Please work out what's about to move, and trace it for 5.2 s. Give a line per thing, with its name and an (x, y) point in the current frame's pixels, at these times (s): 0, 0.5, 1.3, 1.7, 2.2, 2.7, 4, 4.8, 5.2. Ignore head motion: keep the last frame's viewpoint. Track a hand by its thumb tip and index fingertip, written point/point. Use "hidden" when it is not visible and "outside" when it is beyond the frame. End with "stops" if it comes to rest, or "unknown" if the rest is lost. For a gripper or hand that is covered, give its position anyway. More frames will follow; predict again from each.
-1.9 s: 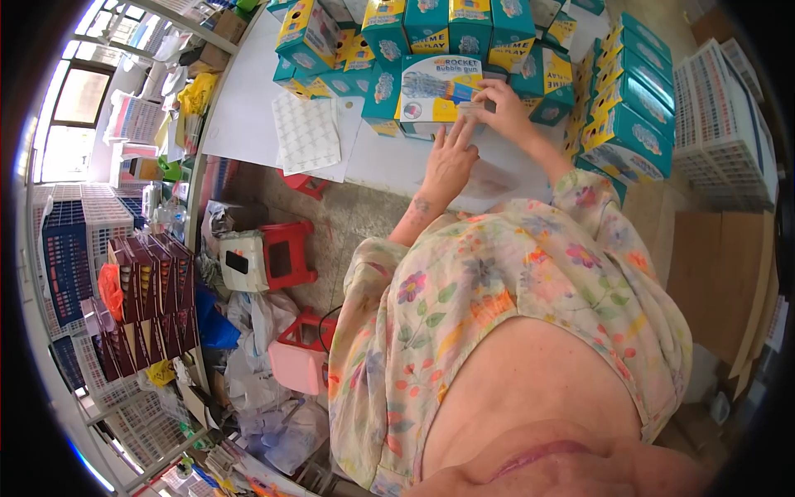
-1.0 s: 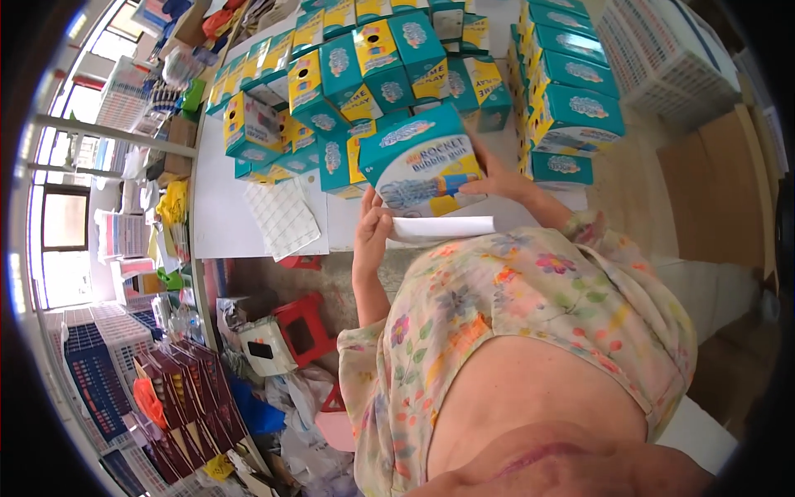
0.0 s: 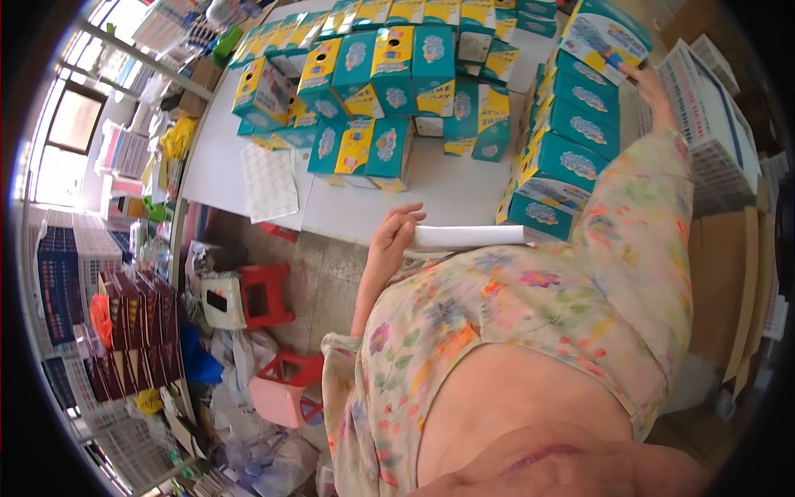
teal and yellow bubble gun box: (605, 40) (589, 37) stops
teal and yellow bubble gun box: (435, 66) (435, 66) (458, 85) (483, 84) (442, 111) (383, 134) (373, 146) stops
white sticker sheet: (470, 236) (468, 232) (431, 234) (450, 240) (445, 241) (437, 234) (423, 220) (412, 224) (413, 224)
left hand: (409, 222)/(417, 226) (417, 211)/(422, 217) (380, 217)/(386, 223) (399, 217)/(405, 225) (394, 222)/(401, 230) (386, 223)/(392, 225) (371, 197)/(386, 202) (402, 207)/(399, 203) (403, 202)/(402, 198)
right hand: (620, 66)/(624, 49) (506, 30)/outside (481, 88)/(496, 62) (528, 116)/(539, 89) (501, 133)/(478, 119) (420, 100)/(411, 87) (399, 217)/(392, 213) (405, 159)/(404, 154) (404, 161)/(404, 155)

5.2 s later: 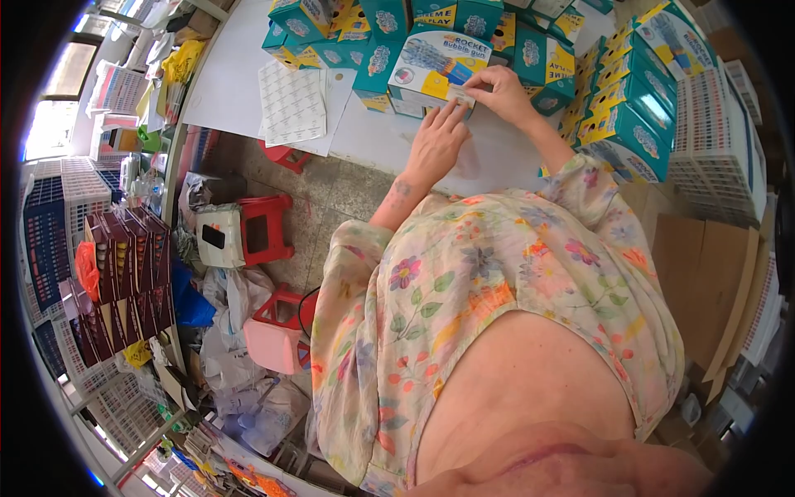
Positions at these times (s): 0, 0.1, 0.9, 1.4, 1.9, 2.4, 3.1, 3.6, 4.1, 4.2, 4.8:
teal and yellow bubble gun box: (439, 71) (439, 71) (451, 72) (704, 92) (677, 60) stops
teal and yellow bubble gun box: (528, 56) (528, 56) (528, 56) (528, 56) (528, 56) (528, 56) (529, 64) (517, 111) (523, 106) (518, 102) (473, 77)
white sticker sheet: (470, 162) (470, 162) (452, 137) (469, 168) (482, 177) (475, 172) (456, 181) (470, 182) stops
left hand: (463, 136)/(462, 132) (463, 135)/(463, 131) (398, 97)/(403, 94) (417, 120)/(439, 127) (432, 133)/(451, 141) (426, 136)/(445, 143) (411, 147)/(430, 155) (427, 142)/(443, 152) (418, 140)/(437, 148) (420, 139)/(438, 148) (406, 148)/(420, 156)
right hand: (469, 93)/(469, 88) (471, 95)/(470, 86) (476, 83)/(485, 70) (712, 133)/(715, 108) (685, 91)/(688, 79) (606, 79)/(629, 56) (507, 89)/(525, 72) (517, 136)/(551, 109) (567, 126)/(576, 105) (573, 117)/(562, 101) (531, 61)/(513, 56)

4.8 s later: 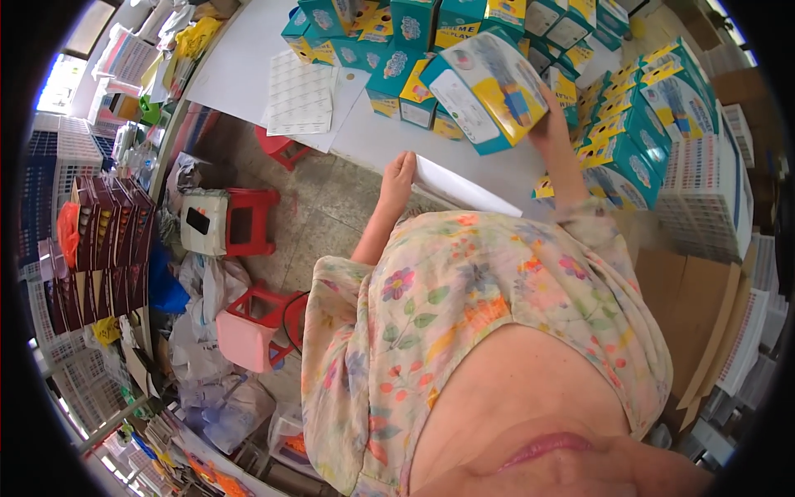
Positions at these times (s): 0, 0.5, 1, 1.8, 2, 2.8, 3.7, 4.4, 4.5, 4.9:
teal and yellow bubble gun box: (486, 93) (460, 89) stops
white sticker sheet: (466, 190) (466, 171) (475, 178) (469, 163) (470, 167) (460, 170) (469, 169) stops
left hand: (411, 152)/(423, 163) (411, 138)/(415, 146) (437, 142)/(439, 135) (465, 164)/(463, 155) (466, 161)/(462, 158) (448, 156)/(446, 157) (461, 162)/(463, 158) (462, 155)/(460, 154) (460, 155)/(458, 155) (462, 167)/(459, 164)
right hand: (543, 85)/(525, 79) (493, 116)/(496, 97) (495, 181)/(482, 144) (485, 167)/(484, 153) (489, 169)/(488, 157) (494, 160)/(494, 153) (477, 107)/(483, 107) (480, 112)/(486, 105) (478, 108)/(498, 85) (477, 99)/(488, 95)

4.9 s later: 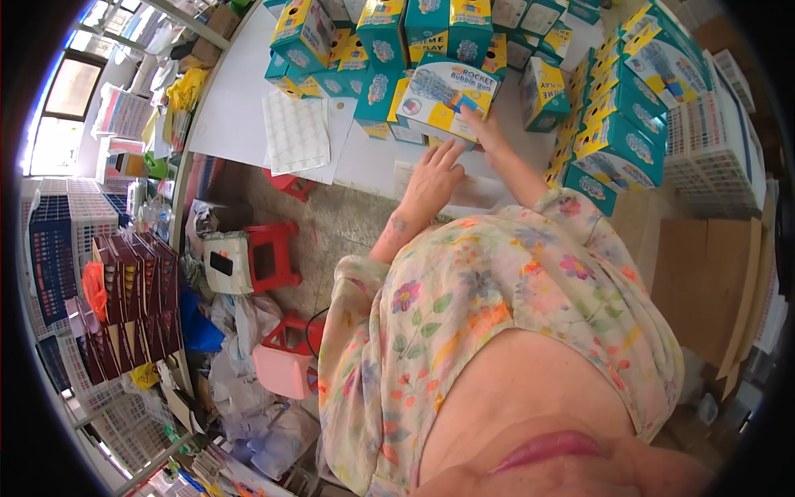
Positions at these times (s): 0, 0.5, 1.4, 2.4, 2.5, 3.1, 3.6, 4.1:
teal and yellow bubble gun box: (447, 98) (613, 96) (669, 94) stops
teal and yellow bubble gun box: (545, 93) (545, 93) (545, 93) (491, 123) (459, 125) (443, 101) stops
white sticker sheet: (465, 188) (498, 207) (494, 207) (467, 202) (465, 201) (450, 194) (467, 173) (462, 186)
left hand: (459, 179)/(457, 177) (484, 212)/(484, 205) (486, 213)/(485, 206) (477, 215)/(471, 211) (477, 215)/(470, 212) (445, 187)/(443, 187) (457, 164)/(452, 163) (444, 172)/(443, 171)
right hand: (463, 108)/(473, 101) (620, 139)/(624, 122) (566, 106)/(595, 79) (519, 130)/(546, 100) (498, 128)/(518, 102) (505, 120)/(494, 96) (493, 165)/(483, 154) (483, 150)/(484, 146)

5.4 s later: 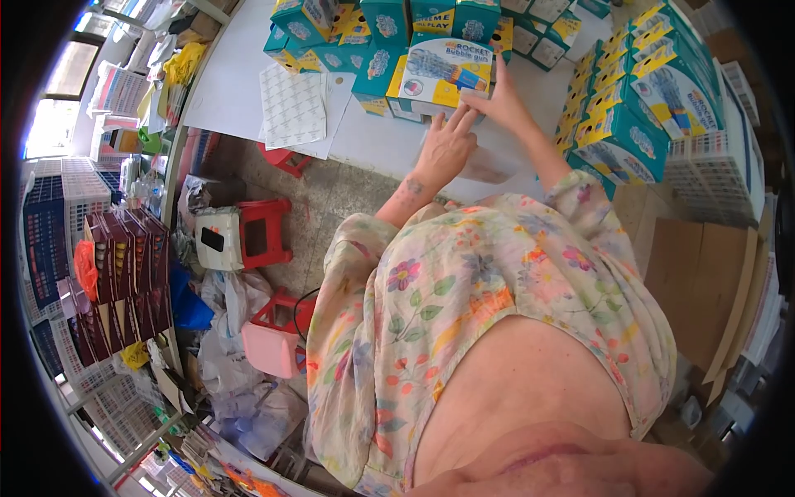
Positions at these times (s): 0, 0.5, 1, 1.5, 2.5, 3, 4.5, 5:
teal and yellow bubble gun box: (446, 77) (487, 89) (682, 126) (676, 119) stops
teal and yellow bubble gun box: (476, 19) (476, 19) (476, 19) (476, 19) (476, 19) (476, 19) (531, 40) (472, 88)
white sticker sheet: (475, 168) (486, 191) (511, 202) (510, 175) (459, 158) (462, 160) hidden hidden
small white label sticker: hidden hidden hidden hidden hidden (489, 65) (615, 49) (438, 6)
left hand: (468, 146)/(466, 144) (476, 190)/(479, 183) (499, 199)/(503, 190) (485, 159)/(483, 158) (445, 134)/(443, 135) (441, 141)/(440, 137) (445, 151)/(444, 149) (441, 157)/(448, 140)
right hand: (467, 93)/(490, 55) (515, 119)/(534, 85) (677, 168)/(693, 152) (687, 170)/(708, 173) (480, 148)/(480, 142) (484, 101)/(494, 77) (582, 65)/(622, 58) (494, 70)/(453, 9)

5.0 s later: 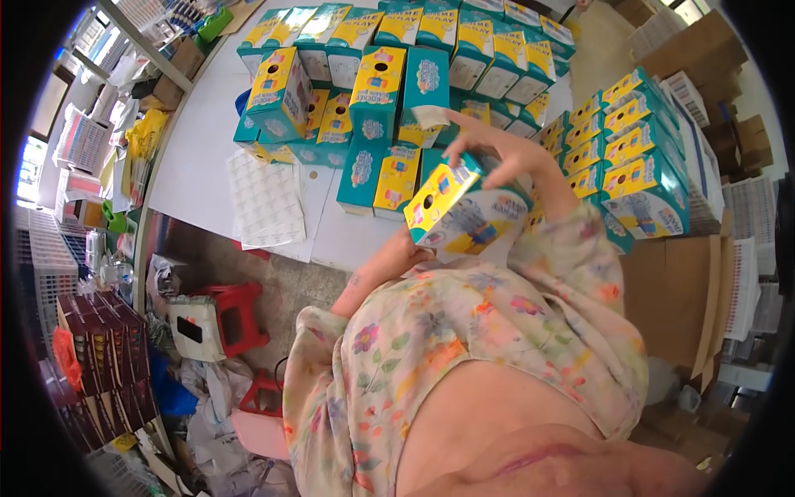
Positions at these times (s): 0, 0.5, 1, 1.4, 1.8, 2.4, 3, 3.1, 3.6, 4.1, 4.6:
teal and yellow bubble gun box: (466, 209) (424, 178) (424, 178) (424, 178) (424, 178) (426, 182) (545, 270) (564, 280) (544, 286) (552, 281) (552, 281)
white sticker sheet: hidden hidden hidden hidden hidden (417, 239) (471, 272) (475, 274) (487, 281) (473, 252) (459, 241)
small white label sticker: (430, 117) (460, 163) (448, 212) (446, 213) (446, 211) (445, 219) hidden hidden hidden hidden hidden
left hand: (428, 261)/(433, 243) (433, 263)/(434, 257) (441, 264)/(444, 254) (442, 263)/(444, 252) (441, 256)/(437, 252) (383, 218)/(383, 214) (449, 253)/(451, 252) (454, 253)/(457, 252) (460, 255)/(463, 253) (437, 221)/(438, 222) (426, 222)/(432, 228)
right hand: (488, 191)/(443, 118) (459, 163)/(455, 151) (449, 204)/(454, 201) (447, 205)/(451, 202) (448, 205)/(455, 181) (449, 194)/(458, 170) (560, 301)/(580, 264) (572, 314)/(588, 283) (547, 308)/(563, 288) (515, 291)/(517, 291) (446, 229)/(444, 220)

